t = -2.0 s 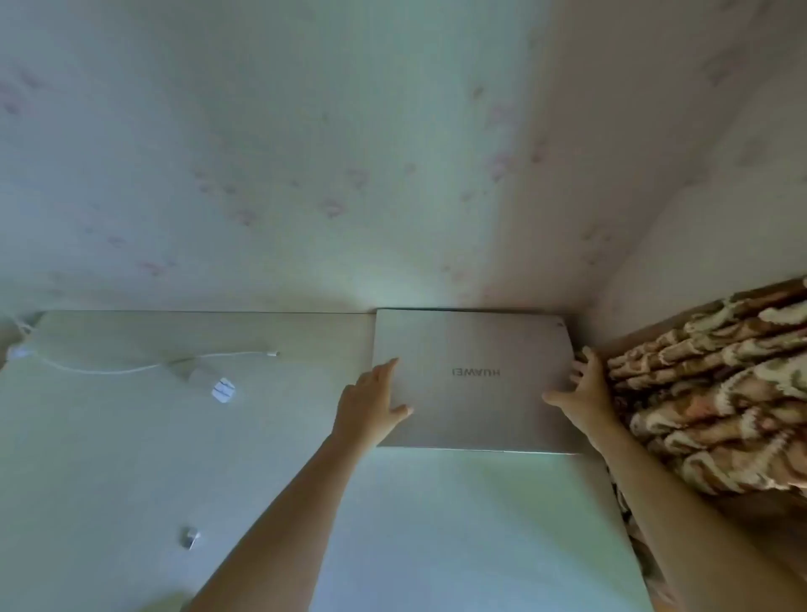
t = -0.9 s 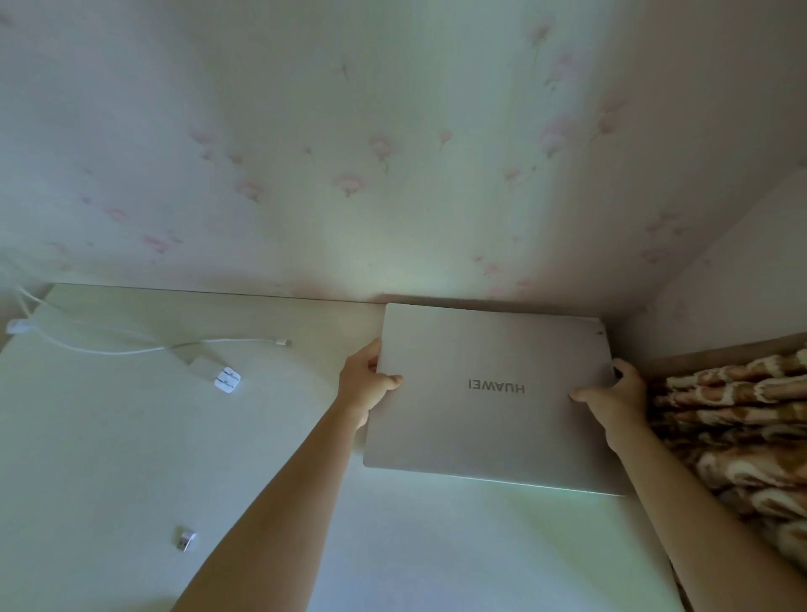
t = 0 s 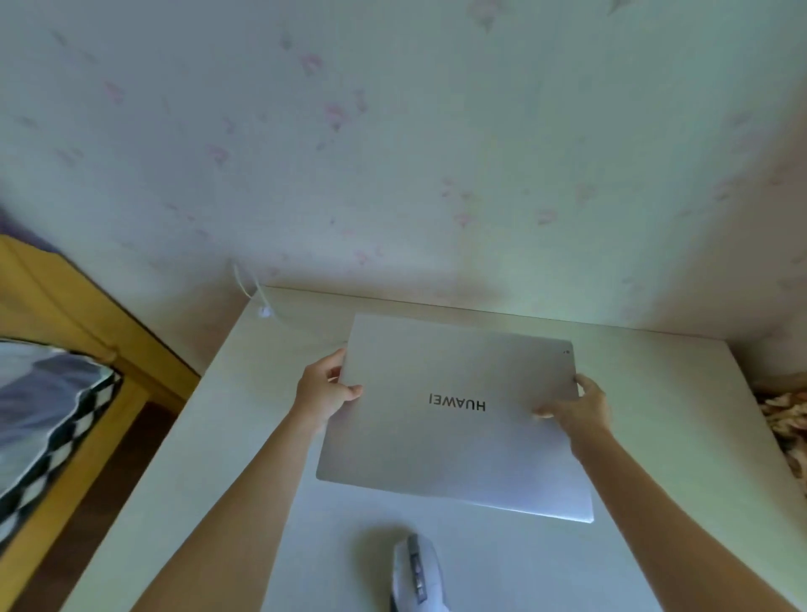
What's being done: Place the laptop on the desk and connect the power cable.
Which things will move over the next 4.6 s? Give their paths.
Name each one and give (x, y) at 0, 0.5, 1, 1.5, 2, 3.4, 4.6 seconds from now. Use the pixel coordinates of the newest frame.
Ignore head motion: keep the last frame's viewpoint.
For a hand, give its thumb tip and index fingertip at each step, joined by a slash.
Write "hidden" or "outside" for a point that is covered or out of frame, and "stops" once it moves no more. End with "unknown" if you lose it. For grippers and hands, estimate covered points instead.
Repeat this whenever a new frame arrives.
silver Huawei laptop: (456, 414) (302, 468) (280, 500) (284, 499) stops
white charger with cable: (258, 303) (258, 303) (258, 303) (258, 303) (258, 303) (352, 379) outside
left hand: (359, 399)/(363, 357) (187, 454)/(191, 408) (168, 480)/(168, 439) (200, 458)/(186, 428) (269, 461)/(271, 427) (275, 456)/(274, 418) outside
right hand: (530, 414)/(567, 378) (365, 470)/(412, 427) (327, 524)/(393, 461) (317, 531)/(380, 465) (305, 500)/(346, 477) (398, 379)/(389, 357) outside

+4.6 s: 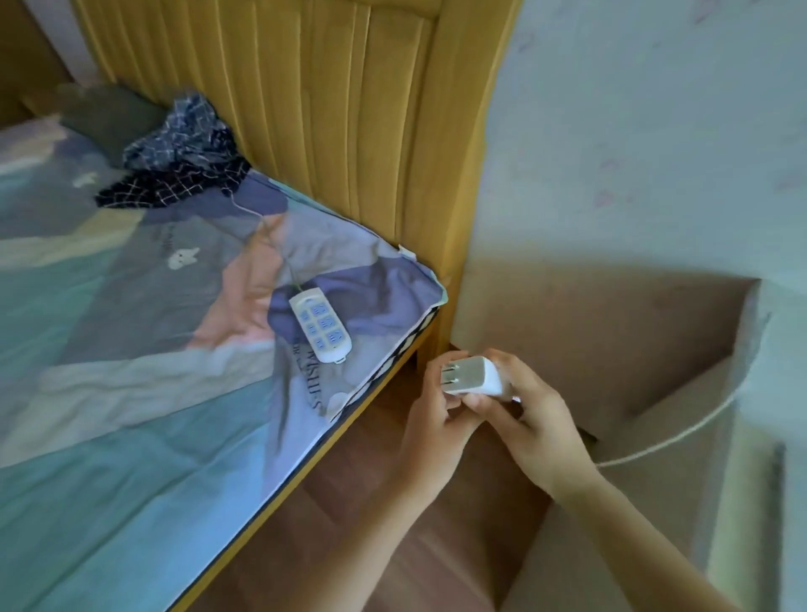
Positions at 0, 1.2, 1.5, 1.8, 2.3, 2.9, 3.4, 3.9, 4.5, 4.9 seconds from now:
white charger with cable: (474, 376) (325, 323) (321, 325) (318, 327) (319, 334) (316, 342) (376, 297) (456, 313) (552, 321) (516, 299)
left hand: (491, 400)/(471, 357) (326, 363)/(318, 327) (326, 361)/(318, 325) (327, 362)/(318, 327) (327, 362)/(319, 330) (321, 362)/(310, 326) (390, 296)/(378, 309) (498, 256)/(514, 311) (593, 255)/(600, 269) (557, 192)/(585, 249)
right hand: (470, 395)/(471, 358) (338, 331)/(319, 318) (335, 332)/(315, 320) (333, 332)/(311, 321) (336, 337)/(309, 324) (339, 346)/(320, 327) (406, 296)/(397, 287) (497, 304)/(489, 299) (517, 418)/(576, 343) (587, 361)/(561, 335)

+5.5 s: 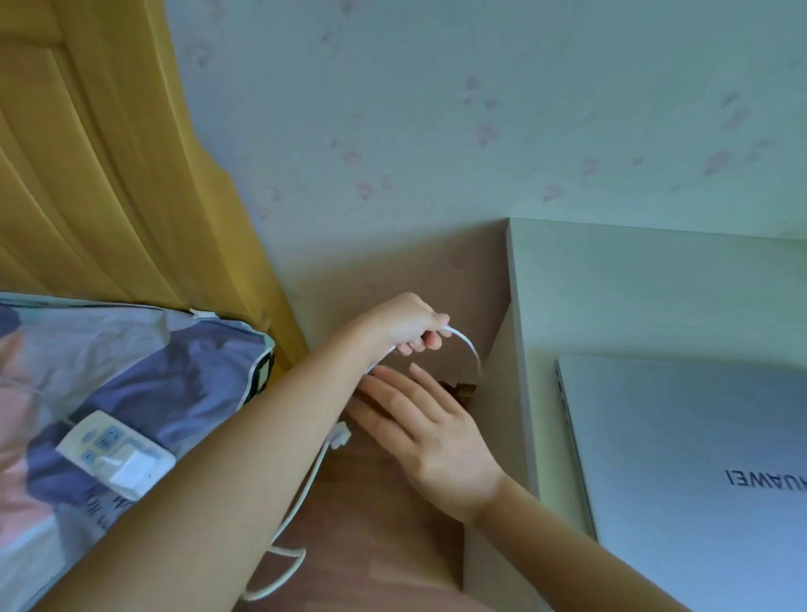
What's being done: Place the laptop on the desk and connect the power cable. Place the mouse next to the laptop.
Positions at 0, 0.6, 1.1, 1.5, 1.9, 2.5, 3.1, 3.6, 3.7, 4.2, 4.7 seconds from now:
silver Huawei laptop: (712, 477) (712, 477) (712, 477) (712, 477) (712, 477) (712, 477) (712, 477) (712, 477) (712, 477) (737, 490) (786, 486)
white charger with cable: (338, 435) (315, 449) (345, 413) (351, 430) (363, 438) (358, 435) (412, 377) stops
left hand: (440, 319)/(444, 333) (436, 337)/(443, 378) (506, 363)/(515, 373) (543, 376)/(546, 368) (538, 370)/(551, 364) (530, 372)/(544, 369) (716, 420)/(686, 382) outside outside outside outside
right hand: (381, 414)/(353, 399) (498, 360)/(475, 363) (579, 384)/(574, 345) (580, 392)/(575, 356) (579, 393)/(576, 357) (572, 392)/(571, 358) (753, 429)/(774, 393) outside outside outside outside

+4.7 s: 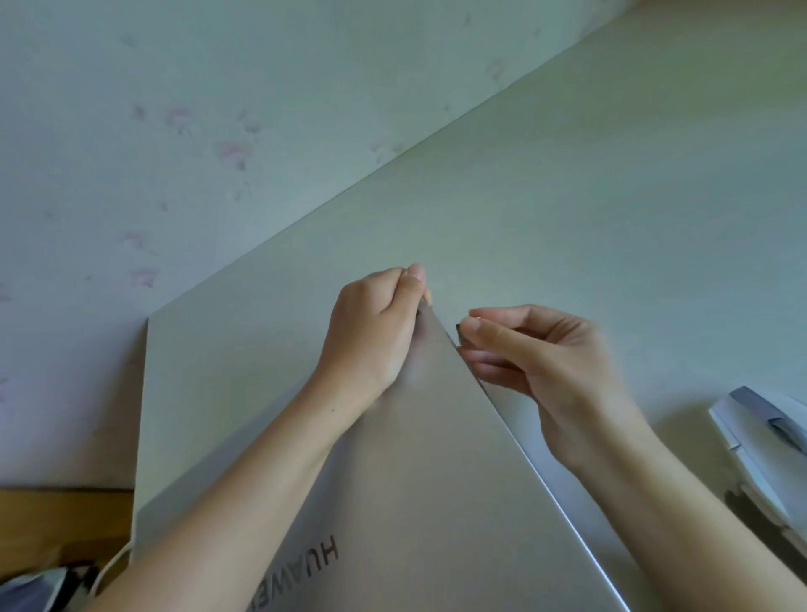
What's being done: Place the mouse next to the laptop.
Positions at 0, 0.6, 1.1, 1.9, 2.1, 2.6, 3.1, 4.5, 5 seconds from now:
silver Huawei laptop: (366, 524) (364, 521) (324, 548) stops
small USB receiver: (462, 332) (463, 347) (465, 349) (465, 349) (465, 349) hidden hidden hidden hidden
white wireless mouse: (769, 461) (769, 461) (769, 461) (769, 461) (769, 461) (760, 446) (644, 388) (631, 400) (579, 375)
left hand: (415, 265)/(419, 312) (422, 286)/(427, 321) (430, 350)/(426, 297) (424, 347)/(424, 311) (425, 365)/(423, 331) (598, 397)/(559, 340) (616, 395)/(579, 313) (507, 397)/(472, 352) (467, 417)/(432, 373)
right hand: (464, 327)/(466, 324) (470, 335)/(468, 362) (442, 397)/(474, 363) (443, 391)/(469, 358) (480, 402)/(502, 374) (727, 491)/(727, 419) (634, 343)/(583, 312) (586, 355)/(569, 309) (556, 390)/(542, 343)

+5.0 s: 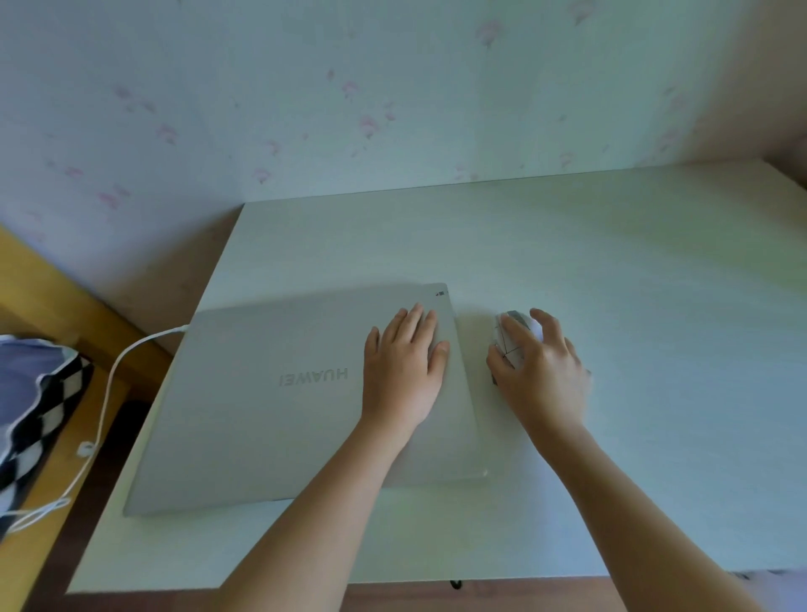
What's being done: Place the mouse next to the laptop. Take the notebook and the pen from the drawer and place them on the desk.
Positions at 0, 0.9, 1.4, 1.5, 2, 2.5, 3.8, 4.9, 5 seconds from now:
white wireless mouse: (514, 341) (503, 354) (560, 488) (560, 488) (560, 488) (560, 488) hidden hidden hidden
left hand: (441, 340)/(430, 315) (430, 346)/(424, 321) (406, 382)/(397, 293) (397, 464)/(380, 338) unknown
right hand: (499, 354)/(504, 325) (496, 348)/(509, 312) (585, 465)/(589, 364) outside/(666, 446) unknown

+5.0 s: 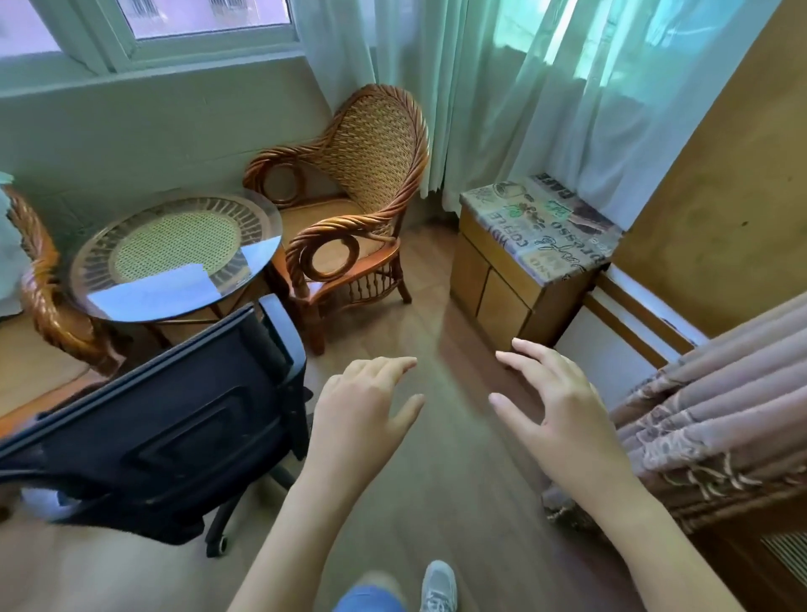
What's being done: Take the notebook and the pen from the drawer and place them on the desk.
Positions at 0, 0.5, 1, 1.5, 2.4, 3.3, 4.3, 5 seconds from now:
wooden drawer: (497, 259) (497, 259) (497, 259) (497, 259) (479, 243) (478, 241) (476, 264) (475, 264)
left hand: (423, 393)/(413, 356) (446, 255)/(442, 235) (470, 196)/(469, 186) (495, 200)/(492, 195) (484, 239)/(499, 252) (483, 250)/(479, 245) (465, 260)/(450, 262) (475, 255)/(472, 238)
right hand: (493, 397)/(498, 356) (500, 254)/(502, 232) (507, 188)/(511, 178) (512, 193)/(512, 190) (499, 232)/(507, 224) (500, 235)/(509, 228) (496, 252)/(507, 240) (487, 275)/(499, 267)

